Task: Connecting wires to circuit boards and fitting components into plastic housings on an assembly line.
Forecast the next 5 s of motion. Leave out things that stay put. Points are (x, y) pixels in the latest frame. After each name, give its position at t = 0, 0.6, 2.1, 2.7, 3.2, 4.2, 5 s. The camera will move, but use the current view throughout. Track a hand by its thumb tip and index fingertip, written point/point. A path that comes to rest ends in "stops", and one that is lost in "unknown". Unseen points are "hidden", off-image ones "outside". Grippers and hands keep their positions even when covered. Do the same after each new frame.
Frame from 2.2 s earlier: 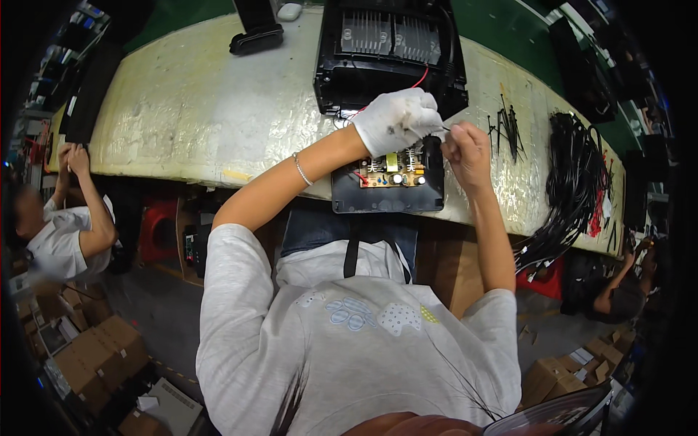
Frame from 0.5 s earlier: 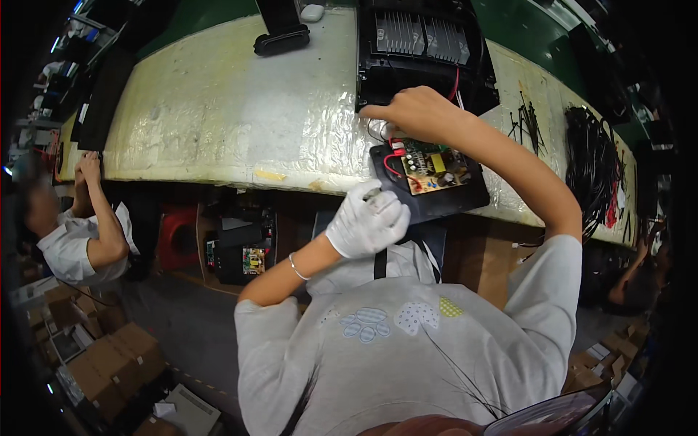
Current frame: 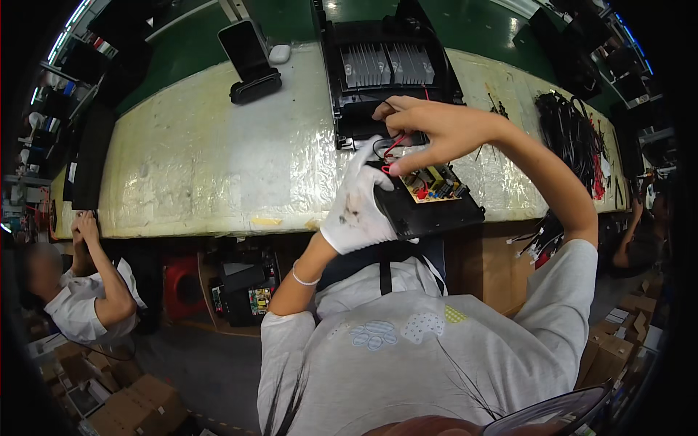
black plastic housing with heat sinks: (390, 76) (390, 76) (390, 76) (390, 76) (390, 76) (384, 93) (405, 17)
black ribbed cover with circuit board: (428, 196) (433, 189) (432, 179) (427, 171) (426, 167) (396, 52) outside
left hand: (407, 217)/(388, 182) (401, 198)/(389, 174) (392, 173)/(397, 159) (390, 166)/(387, 148) (393, 164)/(387, 144) (361, 56)/(311, 24) (405, 3)/outside
right hand: (399, 166)/(409, 139) (412, 158)/(410, 136) (416, 152)/(410, 147) (420, 136)/(414, 128) (432, 136)/(419, 124) (411, 7)/(428, 11) (446, 36)/(450, 21)

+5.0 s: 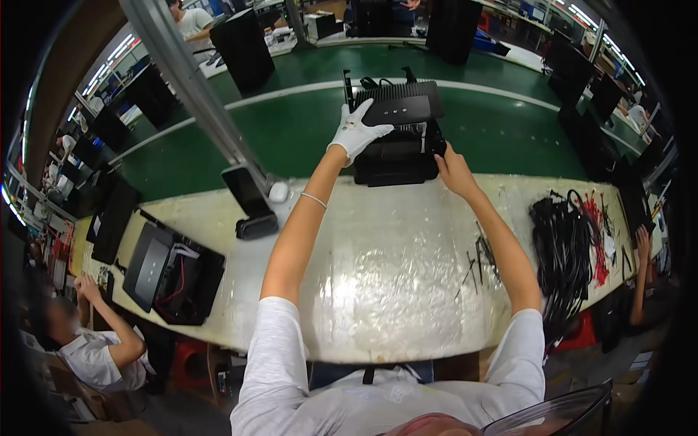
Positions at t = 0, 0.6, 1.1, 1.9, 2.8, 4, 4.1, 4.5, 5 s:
black plastic housing with heat sinks: (395, 144) (489, 215) stops
black ribbed cover with circuit board: (395, 105) (375, 159) (375, 159) hidden hidden hidden hidden hidden hidden
black plastic housing with heat sinks: (185, 280) (185, 280) (185, 280) (333, 312) (373, 273) stops
black ribbed cover with circuit board: (147, 265) (147, 265) (147, 265) (342, 355) (384, 352) (379, 338) stops
black power cord with white connector: hidden hidden hidden hidden hidden (545, 308) (472, 344) (427, 314) (405, 313)
left hand: (391, 133)/(367, 101) (237, 214)/(196, 180) (201, 302)/(191, 289) (327, 393)/(303, 372) (330, 352)/(333, 354) (390, 380)/(400, 355) (425, 374)/(450, 345) (341, 248)/(387, 245) (255, 168)/(284, 162)
right hand: (435, 159)/(440, 140) (411, 220)/(418, 184) (308, 293)/(291, 263) (414, 372)/(420, 331) (444, 317)/(440, 301) (550, 334)/(551, 342) (494, 374)/(497, 373) (426, 354)/(389, 345) (412, 333)/(409, 329)

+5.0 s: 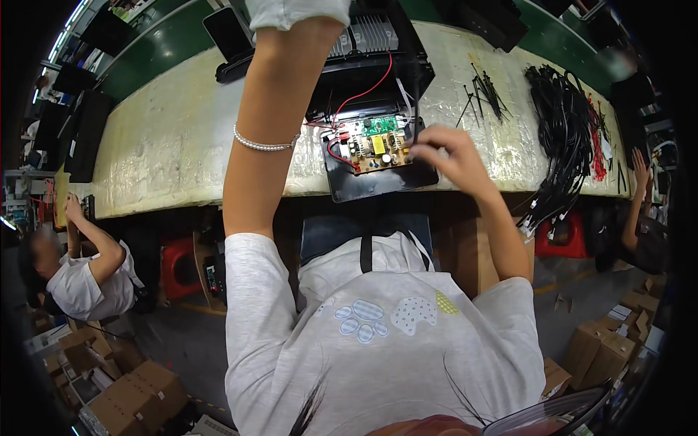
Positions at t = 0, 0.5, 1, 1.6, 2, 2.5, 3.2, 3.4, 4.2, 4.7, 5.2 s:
black power cord with white connector: (414, 76) (425, 68) (427, 62) (428, 58) (430, 57) (414, 67) (409, 76) (409, 73) (408, 55) stops
black cable tie: hidden hidden hidden hidden hidden hidden (425, 109) (415, 107) (396, 98) (424, 107) (425, 109)
left hand: outside outside outside outside outside outside (399, 107)/(397, 101) (401, 108)/(400, 105) (387, 108)/(384, 109) (405, 108)/(416, 99) (396, 119)/(417, 101)
right hand: (416, 152)/(413, 148) (408, 129)/(407, 127) (409, 131)/(409, 129) (411, 134)/(409, 131) (413, 135)/(408, 130) (430, 134)/(424, 125) (443, 116)/(438, 109) (423, 114)/(422, 112) (409, 110)/(404, 100) (425, 111)/(428, 105) (427, 113)/(430, 105)

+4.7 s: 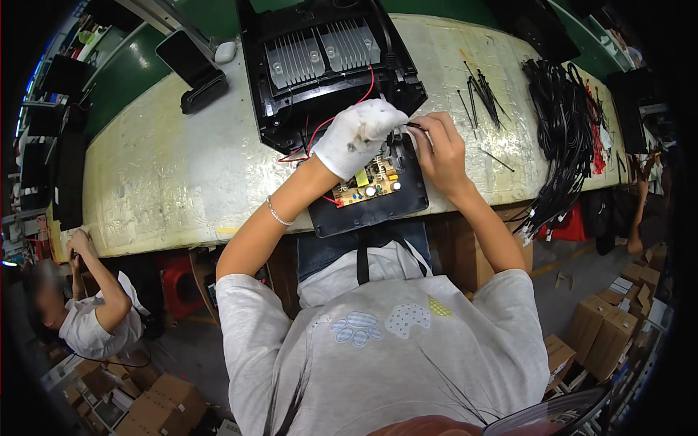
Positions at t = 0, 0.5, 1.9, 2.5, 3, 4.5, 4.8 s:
black ribbed cover with circuit board: (368, 187) (368, 187) (368, 187) (368, 187) (382, 181) (400, 179) (403, 183)
left hand: (391, 128)/(403, 118) (382, 141)/(404, 121) (410, 128)/(388, 102) (406, 115)/(382, 106) (358, 238)/(358, 228) (349, 170)/(341, 152) (349, 171)/(344, 152)
right hand: (413, 128)/(417, 122) (416, 129)/(419, 122) (438, 129)/(434, 126) (433, 126)/(440, 125) (371, 139)/(319, 145) (376, 146)/(370, 140) (386, 147)/(371, 139)

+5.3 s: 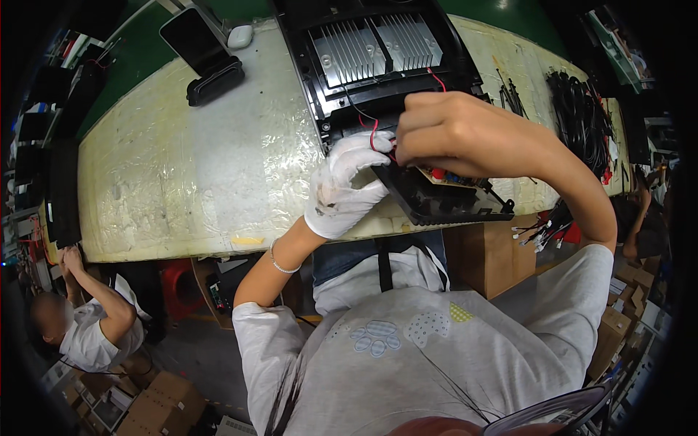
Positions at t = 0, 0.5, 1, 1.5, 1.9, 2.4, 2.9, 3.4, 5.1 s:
black plastic housing with heat sinks: (378, 63) (378, 63) (378, 63) (378, 63) (378, 63) (365, 84) (387, 29) outside outside
black ribbed cover with circuit board: (442, 194) (444, 197) (447, 197) (449, 189) (449, 182) (354, 49) outside outside outside
black plastic housing with heat sinks: hidden hidden hidden hidden hidden hidden (104, 204) (104, 204) (379, 155)
black ribbed cover with circuit board: hidden hidden hidden hidden hidden hidden (63, 207) (63, 207) (374, 123)
left hand: (390, 181)/(385, 157) (391, 180)/(389, 162) (389, 182)/(391, 160) (393, 187)/(395, 171) (382, 191)/(390, 177) (327, 63)/(251, 23) (381, 31)/outside outside (300, 141)/(279, 95)
right hand: (427, 160)/(413, 152) (436, 160)/(418, 147) (416, 162)/(408, 152) (424, 153)/(412, 143) (485, 208)/(506, 182) outside (450, 72)/(454, 42) outside (447, 193)/(446, 184)

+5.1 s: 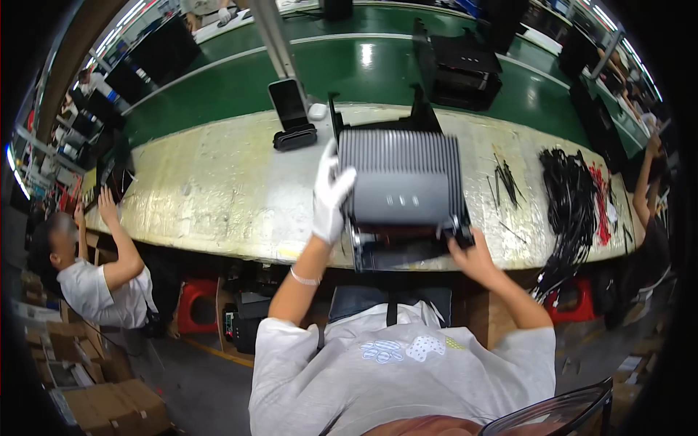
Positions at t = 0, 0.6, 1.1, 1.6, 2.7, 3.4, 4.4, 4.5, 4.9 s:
black plastic housing with heat sinks: (401, 205) (414, 155) stops
black ribbed cover with circuit board: (399, 178) (437, 251) (417, 254) stops
black power cord with white connector: hidden hidden hidden (585, 227) (458, 184) (466, 180) (440, 168) (437, 168) (428, 170)
black cable tie: (513, 232) (513, 232) (513, 232) (513, 232) (513, 232) (513, 232) (477, 236) (473, 237) (456, 238)
left hand: (354, 180)/(345, 154) (380, 262)/(386, 254) (378, 293)/(377, 262) (385, 268)/(387, 246) (371, 11)/(398, 25) (412, 43)/(429, 50) (434, 212)/(430, 211) (432, 213)/(428, 212) (417, 216)/(417, 213)
right hand: (451, 249)/(451, 241) (490, 233)/(490, 225) (567, 230)/(579, 225) (590, 210)/(587, 215) (446, 247)/(445, 249) (444, 235)/(448, 233) (472, 226)/(473, 217) (469, 236)/(470, 226) (454, 242)/(455, 236)

